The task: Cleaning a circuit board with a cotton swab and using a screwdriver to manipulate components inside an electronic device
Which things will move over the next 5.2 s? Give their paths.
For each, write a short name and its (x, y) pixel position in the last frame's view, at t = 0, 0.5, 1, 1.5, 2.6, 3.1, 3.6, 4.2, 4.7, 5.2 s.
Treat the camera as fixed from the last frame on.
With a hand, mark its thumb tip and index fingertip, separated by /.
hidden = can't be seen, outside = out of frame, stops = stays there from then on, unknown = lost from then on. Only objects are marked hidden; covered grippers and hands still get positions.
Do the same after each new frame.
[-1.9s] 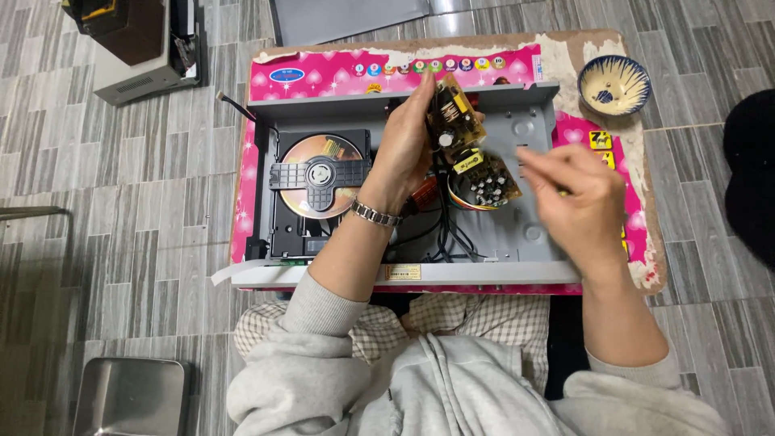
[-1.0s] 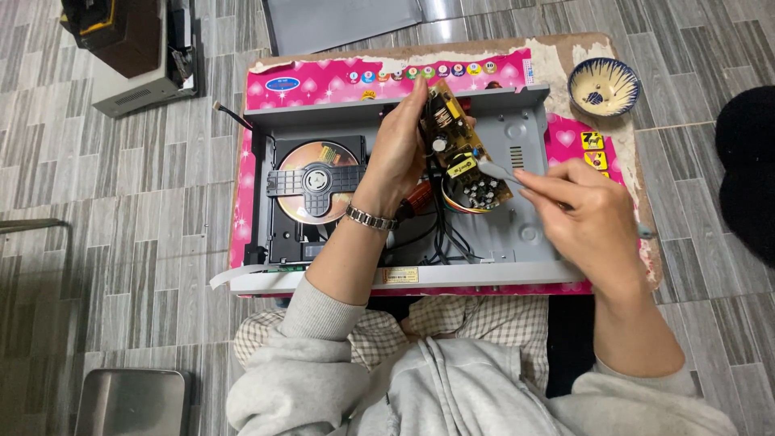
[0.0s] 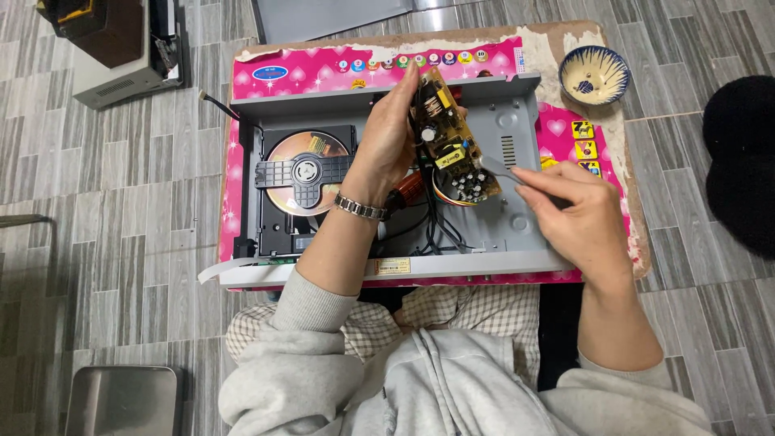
pale grey-blue toothbrush: (559, 196) (561, 165) (559, 164) (585, 152) (564, 155) (582, 154) (596, 156) (586, 152) (599, 156) (597, 156)
left hand: (408, 67)/(444, 84) (416, 69)/(448, 81) (424, 75)/(453, 79) (421, 71)/(453, 74) (421, 80)/(438, 74) (431, 81)/(447, 81) (430, 82)/(440, 80) (422, 75)/(434, 74) stops
right hand: (524, 196)/(518, 168) (523, 178)/(498, 168) (527, 175)/(506, 165) (549, 167)/(527, 153) (539, 180)/(515, 158) (571, 171)/(545, 152) (562, 169)/(543, 149) (559, 140)/(562, 122) (576, 137)/(582, 119) (572, 136)/(577, 120)

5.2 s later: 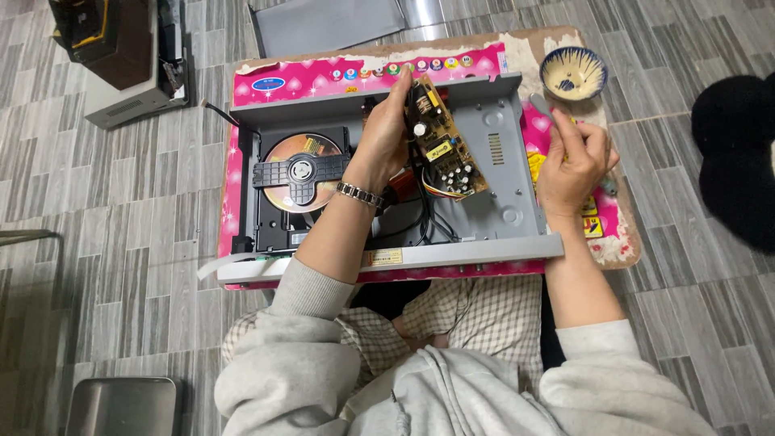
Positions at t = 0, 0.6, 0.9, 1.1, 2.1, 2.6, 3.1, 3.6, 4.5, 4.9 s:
pale grey-blue toothbrush: (574, 143) (563, 142) (561, 145) (562, 145) (557, 145) (558, 145) (558, 145) (557, 145) (501, 148) (508, 149)
left hand: (405, 71)/(430, 89) (397, 79)/(427, 104) (396, 79)/(425, 103) (396, 80)/(428, 99) (402, 81)/(432, 102) (400, 76)/(430, 102) (399, 73)/(427, 103) (401, 73)/(430, 104) (425, 84)/(431, 99) (417, 96)/(434, 113)
right hand: (550, 126)/(553, 111) (542, 127)/(542, 110) (541, 127)/(543, 112) (539, 127)/(541, 112) (536, 129)/(537, 113) (535, 129)/(535, 113) (534, 128)/(534, 113) (535, 127)/(533, 113) (479, 151)/(465, 153) (497, 160)/(477, 147)

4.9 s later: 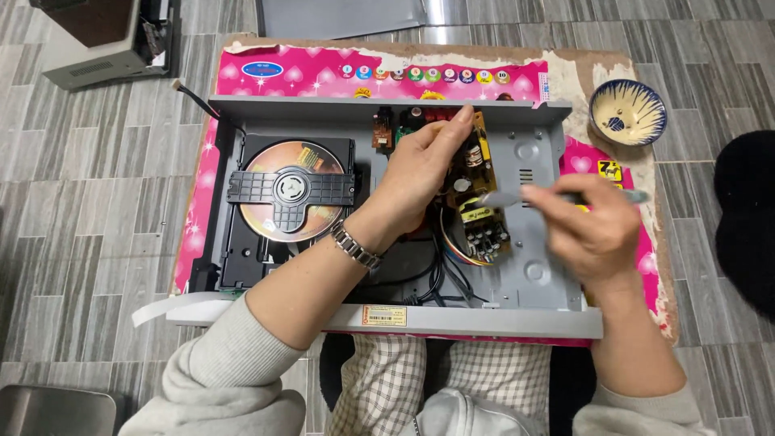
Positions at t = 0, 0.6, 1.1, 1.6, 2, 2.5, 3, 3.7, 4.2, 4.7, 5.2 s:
pale grey-blue toothbrush: (566, 197) (576, 201) (578, 203) (559, 208) (553, 195) (592, 159) (552, 174) (600, 162) (594, 155) (615, 153) (568, 165)
left hand: (464, 117)/(477, 137) (465, 119)/(481, 137) (467, 125)/(484, 142) (456, 119)/(476, 139) (447, 117)/(464, 137) (436, 116)/(456, 122) (435, 117)/(461, 125) (448, 120)/(475, 129) (457, 124)/(482, 143) (442, 120)/(478, 129) (465, 132)/(484, 160)
right hand: (546, 207)/(527, 189) (550, 203)/(546, 187) (544, 201)/(543, 182) (531, 225)/(517, 201) (519, 222)/(501, 202) (539, 175)/(531, 163) (527, 198)/(495, 198) (551, 171)/(527, 174) (541, 158)/(530, 164) (566, 142)/(549, 146) (521, 167)/(506, 180)

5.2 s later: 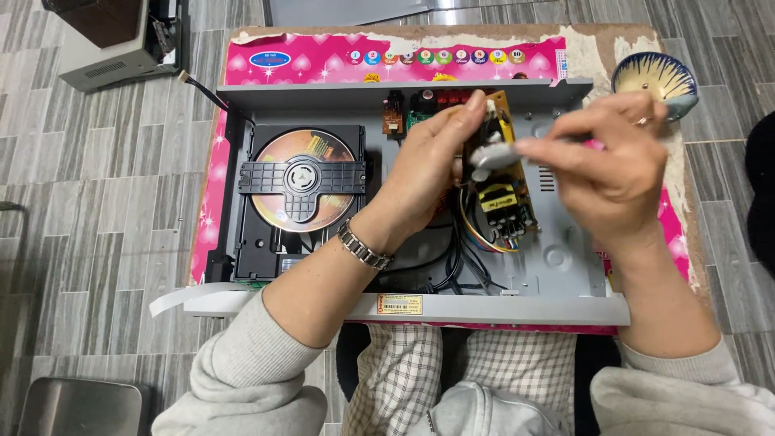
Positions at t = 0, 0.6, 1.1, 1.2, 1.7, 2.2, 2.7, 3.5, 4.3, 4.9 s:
yellow-brown power circuit board: (495, 172) (495, 172) (493, 174) (494, 168) (479, 161) (472, 148) (482, 147) (500, 148) (488, 153) (482, 152)
pale grey-blue toothbrush: (584, 133) (578, 137) (577, 138) (585, 127) (584, 134) (596, 138) (610, 166) (601, 149) (599, 167) (630, 129)
left hand: (472, 102)/(494, 133) (466, 105)/(493, 122) (459, 111)/(486, 106) (449, 98)/(475, 126) (427, 86)/(475, 99) (403, 80)/(445, 92) (411, 78)/(450, 87) (441, 80)/(465, 121) (435, 87)/(463, 109) (425, 85)/(460, 101)
right hand: (534, 139)/(517, 152) (529, 144)/(523, 149) (530, 144)/(528, 149) (539, 135)/(540, 135) (537, 151)/(536, 148) (569, 151)/(563, 141) (545, 181)/(530, 166) (544, 167)/(532, 160) (588, 173)/(562, 131) (575, 150)/(580, 149)

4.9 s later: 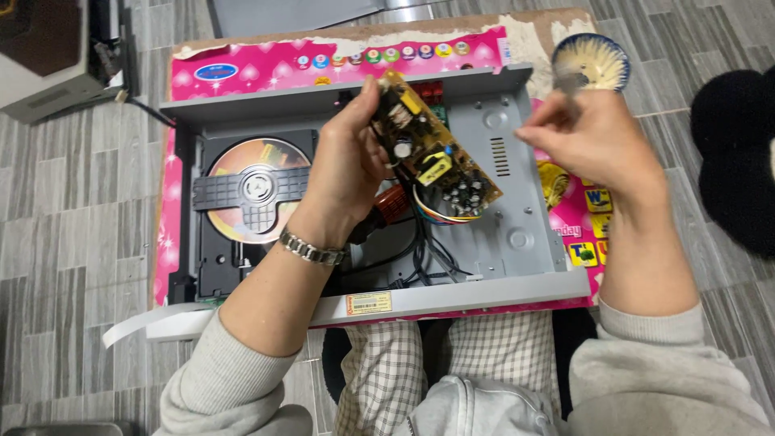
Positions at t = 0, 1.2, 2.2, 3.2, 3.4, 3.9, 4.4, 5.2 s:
pale grey-blue toothbrush: (572, 114) (530, 133) (529, 147) (542, 151) (536, 166) (538, 163) (546, 181) (549, 180)
left hand: (367, 85)/(405, 99) (388, 88)/(417, 112) (384, 89)/(409, 117) (371, 86)/(401, 121) (369, 85)/(403, 112) (360, 85)/(395, 108) (356, 83)/(392, 110) (362, 83)/(394, 116)
right hand: (524, 138)/(529, 136) (494, 139)/(488, 145) (517, 162)/(498, 146) (532, 166)/(516, 150) (535, 188)/(506, 178) (552, 174)/(518, 161) (550, 205)/(509, 186) (541, 203)/(513, 188)

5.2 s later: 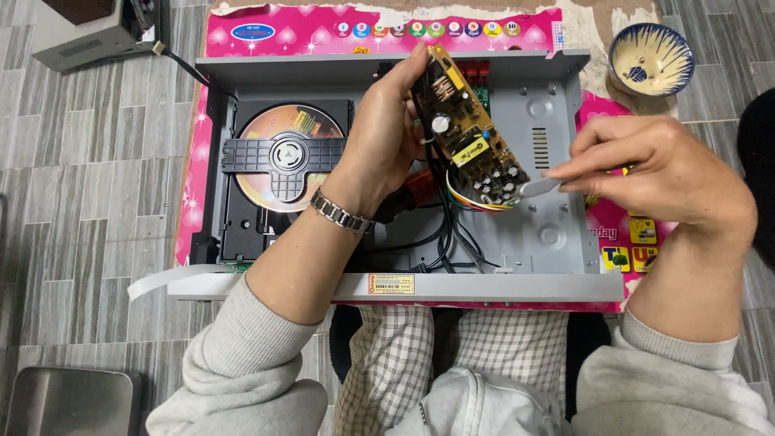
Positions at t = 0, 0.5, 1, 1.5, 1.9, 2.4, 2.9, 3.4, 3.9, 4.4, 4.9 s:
yellow-brown power circuit board: (469, 128) (474, 124) (475, 125) (482, 159) (483, 131) (488, 130) (502, 119) (501, 127) (503, 124) (500, 130) (504, 130)
pale grey-blue toothbrush: (596, 172) (621, 146) (596, 139) (540, 37) (457, 30) (440, 38) (400, 65) (358, 93) (348, 80) (360, 94) (347, 80)
left hand: (412, 49)/(441, 88) (412, 50)/(444, 83) (421, 53)/(462, 69) (457, 85)/(478, 99) (437, 72)/(471, 63) (442, 71)/(464, 76) (360, 5)/outside (425, 116)/(398, 97) (408, 88)/(375, 79) (419, 110)/(392, 93) (400, 91)/(373, 76)
right hand: (583, 196)/(555, 177) (567, 143)/(544, 130) (583, 116)/(559, 83) (539, 7)/outside (548, 25)/(499, 65) (506, 99)/(464, 111) (521, 102)/(483, 102) (515, 118)/(481, 112) (517, 117)/(482, 113) (516, 121)/(478, 107) (523, 121)/(478, 107)

